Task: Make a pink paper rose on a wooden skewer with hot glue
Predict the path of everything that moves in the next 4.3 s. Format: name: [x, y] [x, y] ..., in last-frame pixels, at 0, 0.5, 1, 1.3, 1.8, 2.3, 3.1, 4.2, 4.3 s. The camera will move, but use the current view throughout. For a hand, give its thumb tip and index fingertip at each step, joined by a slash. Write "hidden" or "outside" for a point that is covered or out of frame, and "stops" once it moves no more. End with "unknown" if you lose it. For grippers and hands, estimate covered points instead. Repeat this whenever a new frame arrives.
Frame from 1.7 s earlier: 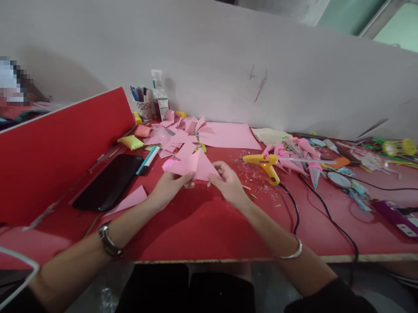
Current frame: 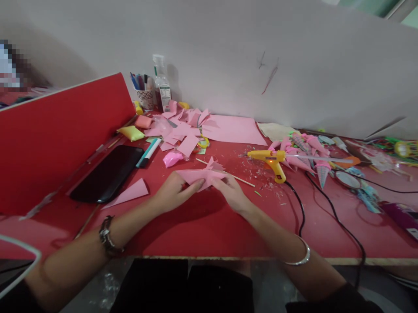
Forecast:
pink paper petal piece: [201, 177] [199, 171] [205, 179] [207, 175] [204, 172] [210, 180] [209, 181] [208, 173] [207, 174]
left hand: [201, 181]/[205, 189] [201, 174]/[196, 183] [203, 180]/[191, 197] [200, 174]/[191, 192] [197, 171]/[189, 190] [203, 180]/[198, 200] [206, 181]/[192, 195] [203, 181]/[202, 194] [206, 184]/[205, 194]
right hand: [206, 179]/[205, 184] [205, 176]/[210, 181] [204, 177]/[204, 195] [207, 173]/[206, 184] [206, 188]/[202, 178] [210, 174]/[216, 181] [204, 179]/[205, 185] [209, 174]/[215, 174] [208, 174]/[214, 173]

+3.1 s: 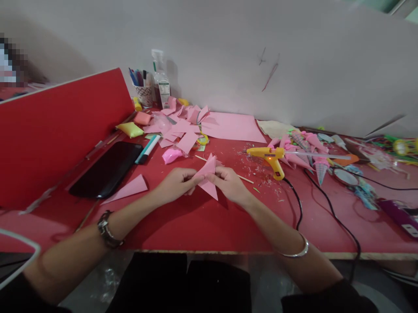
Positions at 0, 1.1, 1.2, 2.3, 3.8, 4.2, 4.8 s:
pink paper petal piece: [208, 177] [207, 169] [206, 170] [203, 170] [213, 175] [205, 186] [205, 170]
left hand: [205, 177]/[191, 191] [202, 177]/[201, 190] [205, 180]/[204, 190] [205, 179]/[200, 189] [204, 182]/[195, 194] [203, 181]/[188, 193] [193, 167]/[184, 184]
right hand: [203, 175]/[204, 181] [208, 170]/[214, 170] [207, 170]/[213, 170] [203, 174]/[204, 190] [204, 177]/[205, 184] [207, 183]/[207, 187] [217, 167]/[213, 174]

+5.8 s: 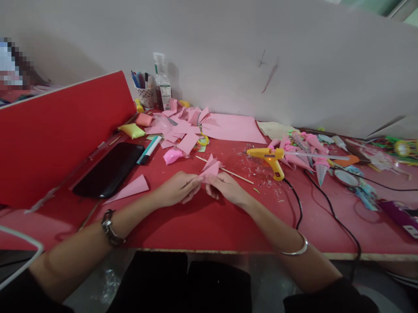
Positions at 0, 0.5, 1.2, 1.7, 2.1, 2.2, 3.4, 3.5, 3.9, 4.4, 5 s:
pink paper petal piece: [209, 174] [210, 176] [201, 178] [194, 185] [202, 184] [202, 184] [201, 169] [201, 169] [202, 169] [194, 159] [194, 161]
left hand: [203, 177]/[192, 196] [205, 180]/[196, 195] [204, 178]/[195, 191] [201, 174]/[190, 191] [202, 175]/[190, 194] [201, 173]/[191, 194] [202, 178]/[202, 166] [202, 177]/[201, 169] [199, 171]/[196, 174] [192, 163]/[189, 166] [193, 166]/[190, 168]
right hand: [205, 175]/[209, 195] [199, 183]/[204, 202] [197, 187]/[204, 203] [198, 182]/[204, 197] [202, 174]/[210, 189] [202, 175]/[210, 190] [205, 170]/[209, 188] [204, 171]/[209, 188] [205, 174]/[205, 187] [236, 177]/[234, 174] [246, 169]/[241, 170]

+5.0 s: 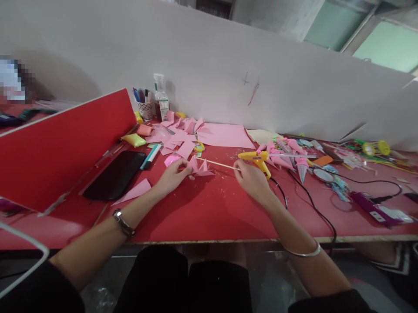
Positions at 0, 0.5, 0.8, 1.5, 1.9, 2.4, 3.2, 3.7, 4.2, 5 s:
pink paper petal piece: [193, 164] [192, 168] [192, 168] [194, 170] [197, 170] [198, 170] [198, 171] [199, 172] [198, 172] [201, 176]
wooden skewer: [223, 165] [209, 165] [210, 167] [211, 174] [215, 173] [216, 172] [218, 170] stops
left hand: [192, 168]/[189, 170] [191, 165]/[190, 168] [188, 160]/[190, 166] [195, 174]/[195, 167] [199, 173]/[197, 181] [199, 173]/[193, 184] [198, 174]/[195, 185] [198, 176]/[195, 186] [198, 178]/[192, 188] [198, 180]/[196, 189]
right hand: [237, 170]/[234, 171] [228, 163]/[225, 167] [215, 165]/[215, 167] [197, 179]/[198, 177] [199, 175]/[201, 179] [200, 176]/[201, 176] [199, 176]/[201, 177] [200, 174]/[203, 177] [197, 177]/[200, 180] [200, 174]/[202, 180]

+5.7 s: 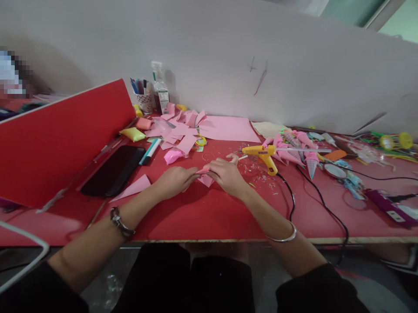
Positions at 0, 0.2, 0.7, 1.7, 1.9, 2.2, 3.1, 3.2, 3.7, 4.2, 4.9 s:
wooden skewer: [222, 165] [221, 166] [222, 172] [224, 172] [224, 171] [224, 174] [227, 171] [226, 173] [229, 170] [229, 167] [246, 160]
left hand: [198, 175]/[193, 182] [198, 174]/[190, 180] [198, 174]/[196, 186] [195, 167]/[188, 180] [195, 166]/[189, 181] [201, 174]/[194, 173] [200, 170]/[194, 181] [202, 173]/[194, 177] [202, 165]/[189, 179] [203, 169]/[189, 179] [202, 170]/[188, 185]
right hand: [203, 169]/[201, 173] [204, 168]/[199, 172] [201, 178]/[204, 179] [204, 174]/[196, 172] [204, 173]/[197, 173] [207, 173]/[198, 173] [205, 172]/[199, 174] [205, 172]/[199, 174] [203, 172]/[197, 171] [204, 168]/[197, 170] [216, 169]/[204, 169]

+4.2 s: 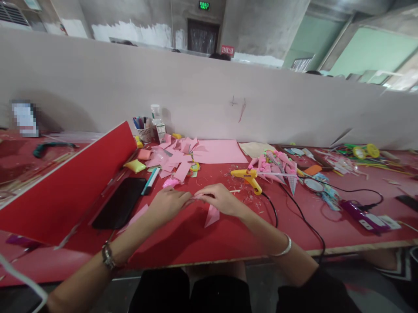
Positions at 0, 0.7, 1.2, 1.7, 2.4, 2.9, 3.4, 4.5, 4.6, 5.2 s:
pink paper petal piece: [198, 195] [195, 202] [194, 203] [189, 196] [189, 201] [187, 204] hidden [185, 198] stops
folded pink paper triangle: [212, 216] [212, 216] [212, 216] [212, 216] [212, 216] [207, 211] [201, 207] [194, 207] [194, 207] [195, 211]
wooden skewer: [217, 194] [228, 189] [225, 193] [232, 192] [226, 210] [221, 206] [212, 203] [215, 207] [215, 207] [215, 213]
left hand: [195, 198]/[184, 207] [193, 201]/[183, 214] [193, 203]/[185, 218] [185, 199]/[185, 202] [181, 204]/[182, 206] [180, 204]/[182, 197] [199, 207]/[200, 205] [193, 213]/[188, 226] [194, 214]/[188, 226] [193, 218]/[189, 237]
right hand: [196, 197]/[191, 199] [204, 200]/[196, 198] [202, 201]/[201, 201] [219, 196]/[214, 190] [216, 214]/[212, 213] [212, 206]/[209, 212] [205, 204]/[200, 210] [199, 214]/[199, 205] [199, 215]/[200, 209] [199, 219]/[204, 223]

